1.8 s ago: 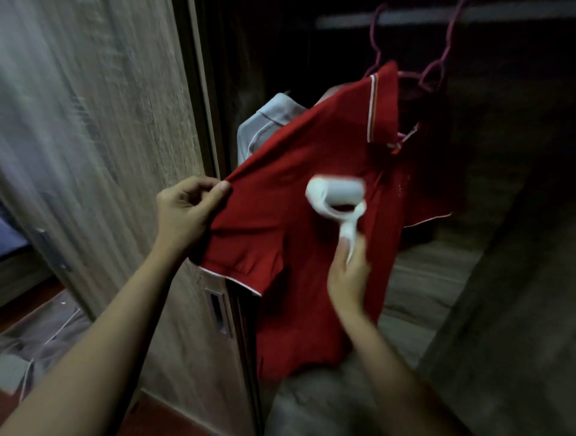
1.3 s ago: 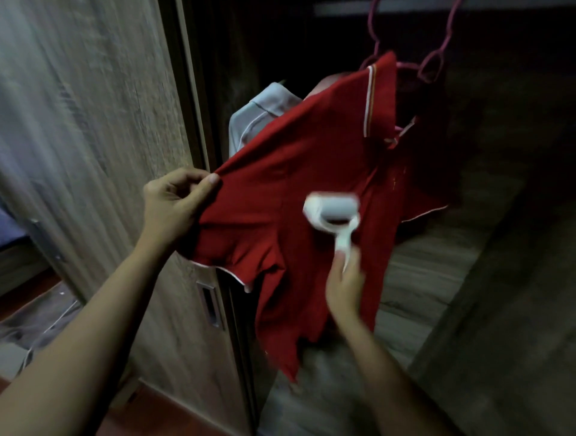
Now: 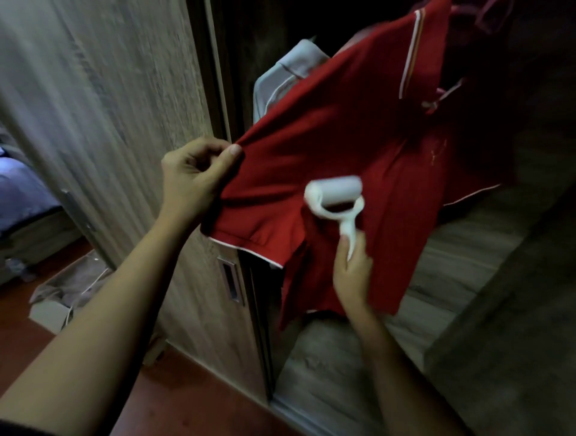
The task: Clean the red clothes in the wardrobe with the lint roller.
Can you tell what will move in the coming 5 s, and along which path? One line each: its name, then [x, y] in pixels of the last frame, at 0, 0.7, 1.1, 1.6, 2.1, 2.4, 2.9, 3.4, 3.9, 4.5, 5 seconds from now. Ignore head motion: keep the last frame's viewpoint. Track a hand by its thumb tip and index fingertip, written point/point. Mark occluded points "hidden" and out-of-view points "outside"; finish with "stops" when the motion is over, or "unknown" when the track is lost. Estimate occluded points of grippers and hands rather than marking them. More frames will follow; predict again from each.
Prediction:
white lint roller: [337, 203] [391, 125] [345, 206] [337, 237] [433, 155] [388, 243] [373, 260] [415, 163] [334, 273] [321, 235] [344, 167]
red polo shirt with white trim: [347, 157] [343, 175] [349, 167] [355, 174] [351, 176] [355, 176] [356, 174] [349, 176] [358, 171] [359, 171] [366, 125]
right hand: [343, 238]/[342, 237] [393, 181]/[381, 187] [371, 228]/[361, 235] [358, 257]/[351, 273] [432, 195]/[416, 202] [400, 266]/[390, 271] [383, 270]/[374, 282] [427, 192]/[416, 200] [351, 281]/[347, 284] [327, 266]/[330, 262] [363, 202]/[359, 200]

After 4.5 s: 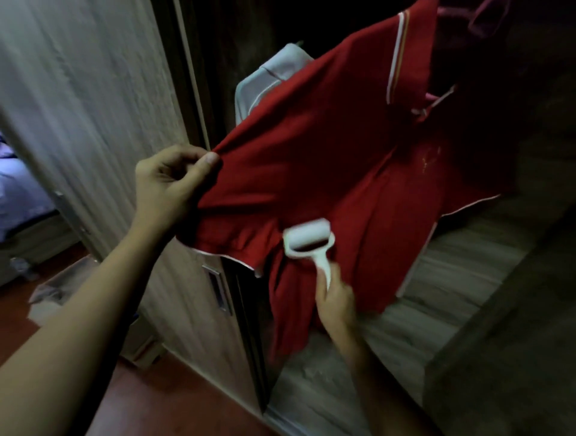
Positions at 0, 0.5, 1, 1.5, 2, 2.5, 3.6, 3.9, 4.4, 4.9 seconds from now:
white lint roller: [311, 244] [329, 175] [260, 217] [265, 254] [335, 230] [372, 155] [382, 174] [346, 276] [436, 246] outside
red polo shirt with white trim: [342, 180] [351, 132] [344, 184] [337, 188] [337, 174] [325, 183] [327, 176] [340, 178] [386, 206] [413, 219]
left hand: [214, 151]/[214, 156] [213, 152]/[213, 154] [213, 152]/[214, 156] [213, 155]/[214, 157] [214, 152]/[214, 158] [213, 149]/[215, 156] [215, 151]/[215, 158] [215, 152]/[213, 158] [326, 251]/[319, 258] [390, 368]/[384, 313]
right hand: [316, 277]/[320, 272] [348, 212]/[345, 210] [289, 248]/[287, 251] [286, 276]/[290, 263] [339, 270]/[344, 269] [377, 204]/[377, 199] [384, 223]/[385, 222] [355, 296]/[356, 300] [454, 287]/[445, 288] outside

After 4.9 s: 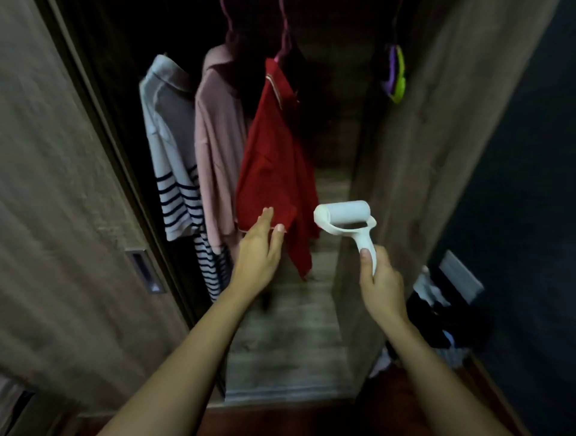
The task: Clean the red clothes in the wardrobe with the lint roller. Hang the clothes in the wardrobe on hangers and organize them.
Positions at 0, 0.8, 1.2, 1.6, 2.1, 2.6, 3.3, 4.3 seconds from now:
white lint roller: [347, 222] outside outside outside hidden hidden hidden hidden
left hand: [280, 226]/[270, 206] outside outside outside outside outside outside outside
right hand: [363, 251]/[362, 255] outside unknown

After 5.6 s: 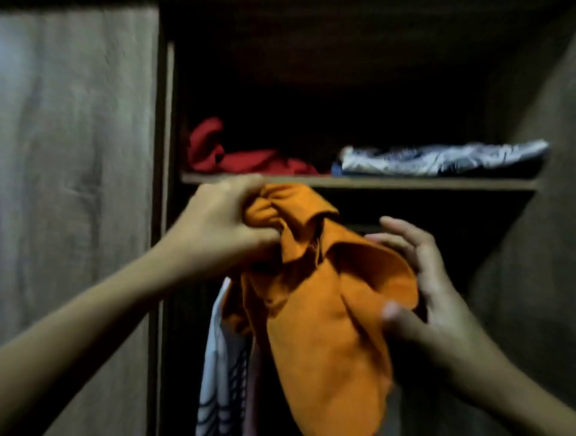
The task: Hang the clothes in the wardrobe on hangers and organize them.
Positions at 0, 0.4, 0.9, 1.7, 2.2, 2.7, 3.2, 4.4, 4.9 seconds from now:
orange T-shirt: [320, 301] outside outside outside outside outside outside outside outside
left hand: [281, 233]/[280, 204] outside [272, 406]/[264, 390] [318, 428]/[308, 408] [369, 376]/[358, 384] [339, 377]/[319, 359] [365, 411]/[374, 427] [306, 372]/[327, 351] [383, 400]/[353, 423]
right hand: [307, 273]/[317, 211] outside [432, 400]/[416, 409] [439, 395]/[421, 397] outside outside outside [505, 405]/[488, 388] [546, 407]/[487, 378]

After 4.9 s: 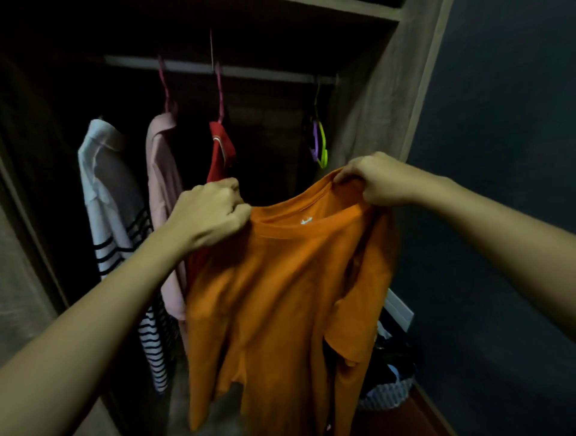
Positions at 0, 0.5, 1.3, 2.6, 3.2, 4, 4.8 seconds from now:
orange T-shirt: [288, 301] [354, 274] [352, 253] [276, 316] [279, 429] [224, 408] [159, 413]
purple plastic hanger: [316, 140] [316, 140] [308, 110] [218, 257] [180, 234] [227, 259] [178, 247]
left hand: [255, 201]/[233, 221] [312, 178]/[298, 159] [312, 117]/[304, 117] [167, 286]/[169, 293] [238, 409]/[245, 347] [138, 298]/[134, 262] [8, 296]/[44, 288]
right hand: [360, 190]/[331, 181] [365, 167]/[352, 165] [359, 177]/[346, 152] [256, 237]/[239, 202] [206, 211]/[223, 204] [278, 266]/[274, 260] [301, 247]/[284, 255]

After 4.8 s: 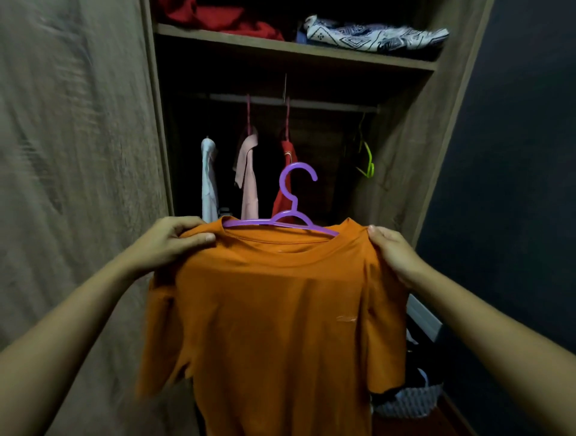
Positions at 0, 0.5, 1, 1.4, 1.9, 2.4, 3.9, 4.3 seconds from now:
red polo shirt with white trim: [285, 184] [285, 184] [285, 184] [319, 189] [298, 192] [283, 206] stops
orange T-shirt: [279, 324] [290, 331] [330, 267] [342, 222] [316, 209] [328, 214] stops
purple plastic hanger: [288, 220] [336, 223] [343, 167] [336, 134] [325, 122] hidden hidden hidden
red shirt with yellow and navy trim: [216, 18] [216, 18] [216, 18] [216, 18] [216, 18] [216, 18] [259, 92] [245, 258]
left hand: [215, 235]/[215, 238] [296, 240]/[281, 255] [308, 163]/[298, 149] [303, 160]/[287, 142] [293, 155]/[281, 138] [308, 42]/[294, 45] [231, 83]/[233, 65] [227, 225]/[246, 204]
right hand: [367, 226]/[352, 233] [326, 225]/[319, 227] [326, 187]/[332, 178] [333, 150]/[332, 145] [323, 139]/[324, 140] [322, 105]/[323, 89] [270, 75]/[260, 47] [260, 192]/[255, 185]

